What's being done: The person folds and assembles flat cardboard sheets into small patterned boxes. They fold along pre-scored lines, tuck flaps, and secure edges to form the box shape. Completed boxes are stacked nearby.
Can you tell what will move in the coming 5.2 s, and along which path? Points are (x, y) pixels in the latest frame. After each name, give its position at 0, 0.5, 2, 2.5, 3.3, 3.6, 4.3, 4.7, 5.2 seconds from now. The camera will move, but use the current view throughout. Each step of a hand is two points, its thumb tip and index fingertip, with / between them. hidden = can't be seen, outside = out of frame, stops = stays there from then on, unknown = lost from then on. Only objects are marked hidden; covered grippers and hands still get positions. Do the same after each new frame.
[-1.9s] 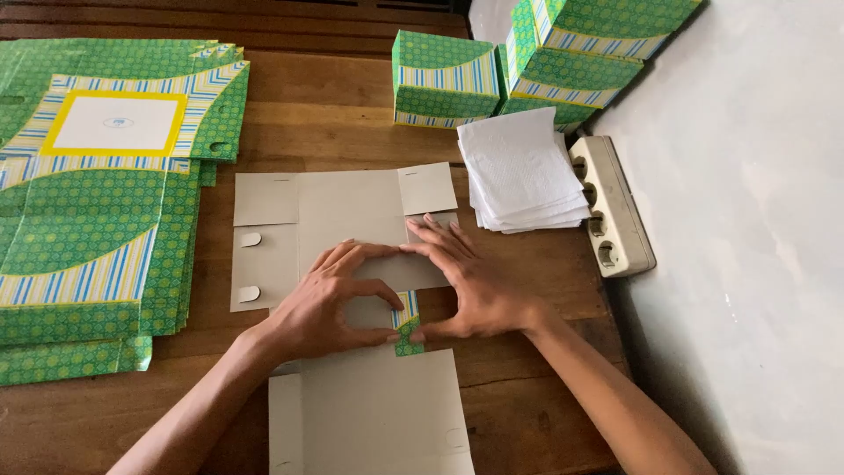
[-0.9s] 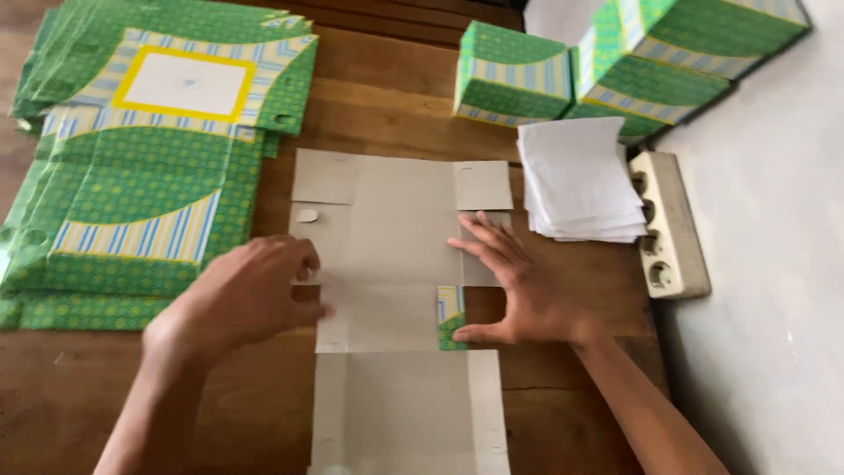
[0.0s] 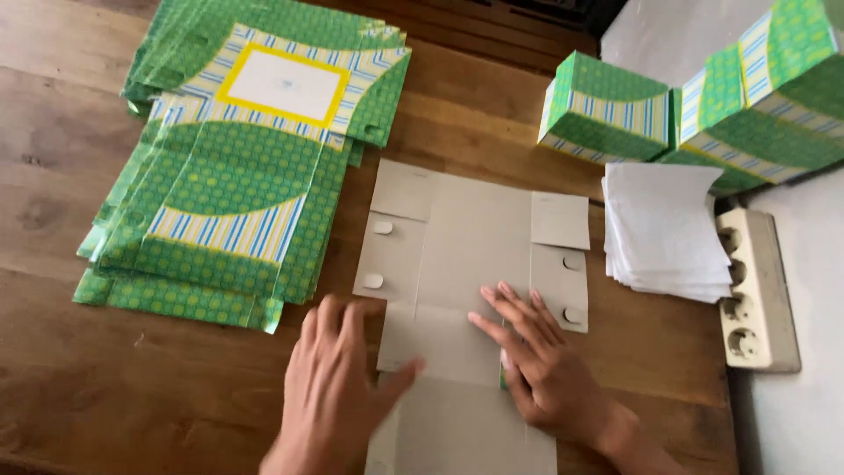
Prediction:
green patterned cardboard box blank: (462, 323) (458, 326) (470, 336) (480, 335) (478, 324) stops
left hand: (418, 366)/(376, 318) (430, 398)/(380, 337) (458, 397)/(398, 316) (438, 361)/(450, 338) (433, 323)/(429, 285) (430, 346)/(437, 287) (430, 323)/(435, 282) (438, 317)/(436, 281) (432, 392)/(465, 263)
right hand: (509, 352)/(472, 318) (508, 350)/(470, 317) (518, 358)/(482, 325) (532, 362)/(483, 333) (473, 404)/(449, 361) stops

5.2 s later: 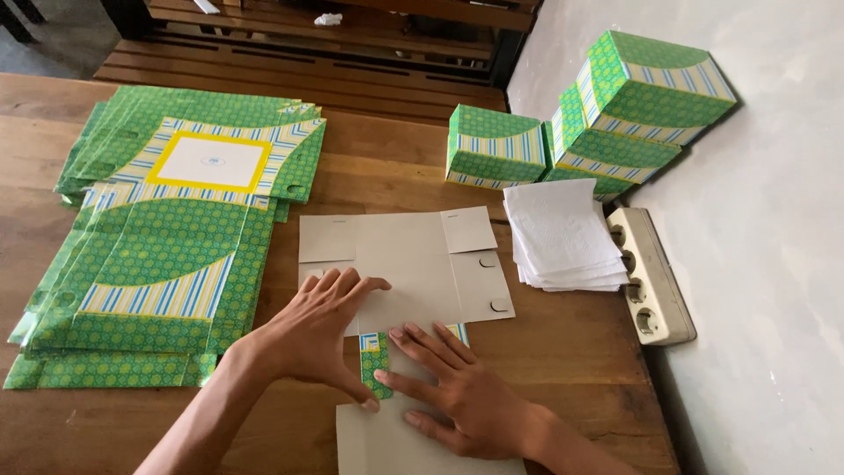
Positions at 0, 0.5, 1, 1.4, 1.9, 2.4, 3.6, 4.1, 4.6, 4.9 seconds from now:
green patterned cardboard box blank: (405, 338) (407, 338) (407, 338) (407, 339) (408, 341) (405, 342) (451, 284) (421, 303) (418, 339) (413, 337)
left hand: (370, 416)/(387, 290) (370, 364)/(387, 290) (368, 340)/(382, 287) (368, 364)/(384, 285) (366, 402)/(389, 279) (362, 392)/(385, 280) (340, 262)/(338, 275) (374, 277)/(362, 267) (346, 349)/(349, 271) (365, 329)/(351, 261)
right hand: (406, 414)/(378, 379) (406, 413)/(376, 375) (406, 414)/(377, 376) (407, 412)/(378, 374) (407, 414)/(376, 377) (404, 409)/(384, 355) (547, 273)/(543, 290) (487, 306)/(497, 326) (478, 345)/(496, 355) (473, 346)/(492, 356)

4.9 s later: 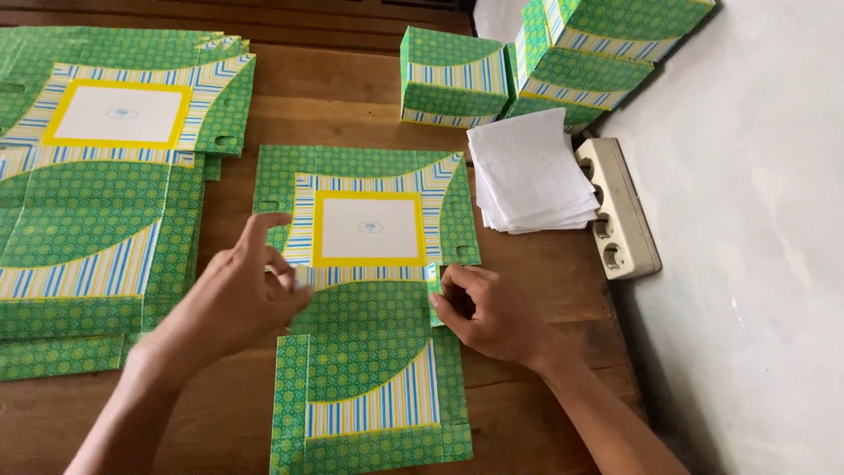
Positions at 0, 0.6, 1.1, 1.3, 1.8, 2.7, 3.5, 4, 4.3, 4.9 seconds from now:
green patterned cardboard box blank: (371, 297) (372, 320) stops
left hand: (313, 295)/(293, 222) (387, 319)/(403, 287) (392, 338)/(409, 316) (401, 346)/(410, 317) (404, 349)/(415, 322) (403, 350)/(415, 323) (405, 349)/(416, 324) (404, 350)/(418, 323) stops
right hand: (434, 300)/(455, 309) (428, 312)/(439, 312) (428, 290)/(423, 287) (422, 289)/(432, 282) (428, 327)/(419, 274) (419, 296)/(422, 273) (435, 363)/(411, 274) (427, 329)/(413, 268) (420, 295)/(419, 264) (429, 326)/(407, 251)

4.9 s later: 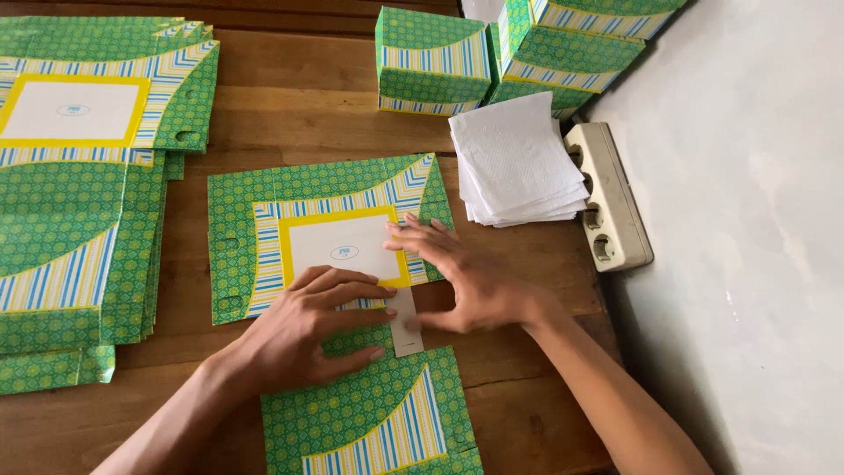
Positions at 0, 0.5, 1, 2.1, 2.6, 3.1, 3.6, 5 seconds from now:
left hand: (383, 354)/(398, 318) (318, 317)/(354, 288) (292, 333)/(292, 289) (311, 395)/(307, 254) (295, 324)/(300, 256) (295, 317)/(301, 260) (298, 365)/(306, 260) (298, 321)/(302, 270)
right hand: (409, 326)/(383, 248) (405, 321)/(380, 260) (396, 281)/(362, 269) (347, 364)/(315, 334) stops

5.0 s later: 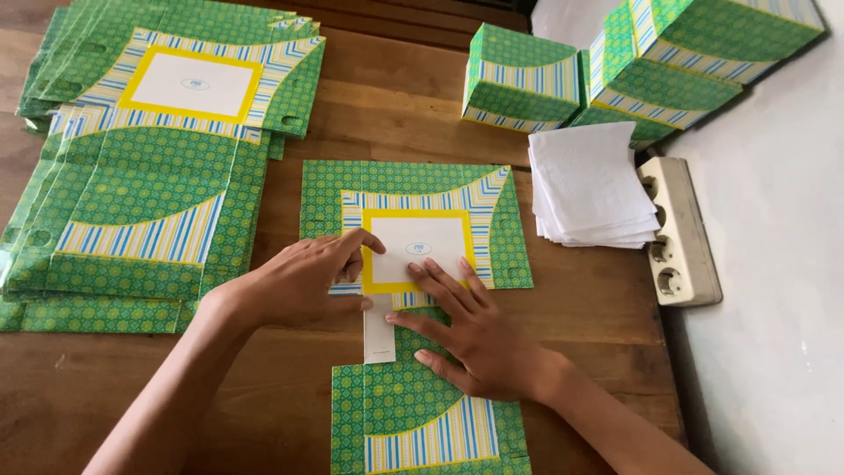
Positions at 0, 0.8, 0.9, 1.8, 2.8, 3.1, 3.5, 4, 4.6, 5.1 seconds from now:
green patterned cardboard box blank: (419, 313) (424, 322) (428, 318) (429, 288) (418, 324) (420, 326) (421, 319) (410, 274) stops
left hand: (367, 306)/(376, 258) (358, 314)/(380, 269) (362, 322)/(390, 270) (343, 249)/(345, 196) (376, 297)/(339, 295) (405, 300)/(351, 293) (361, 281)/(330, 290) (367, 244)/(347, 188) (453, 356)/(458, 277) (453, 355)/(458, 278)
right hand: (416, 354)/(388, 317) (507, 335)/(453, 327) (504, 330)/(464, 322) (557, 274)/(546, 268) (482, 302)/(500, 312) (472, 312)/(487, 302) (496, 292)/(504, 303) (511, 276)/(510, 257) (514, 284)/(519, 256) (510, 276)/(510, 262)

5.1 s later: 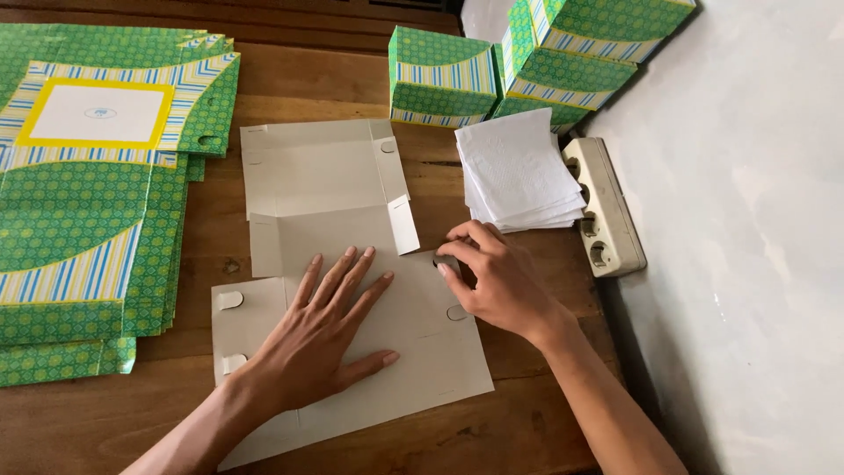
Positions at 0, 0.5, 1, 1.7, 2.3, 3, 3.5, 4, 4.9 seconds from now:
left hand: (396, 354)/(391, 277) (395, 356)/(386, 275) (393, 355)/(394, 276) (394, 375)/(367, 293) (386, 343)/(373, 301) stops
right hand: (444, 268)/(443, 255) (434, 282)/(421, 242) (395, 355)/(383, 268) (424, 283)/(397, 258) (413, 276)/(396, 254) (401, 302)/(392, 239) (402, 334)/(394, 237) (406, 259)/(400, 230) (405, 332)/(398, 231)

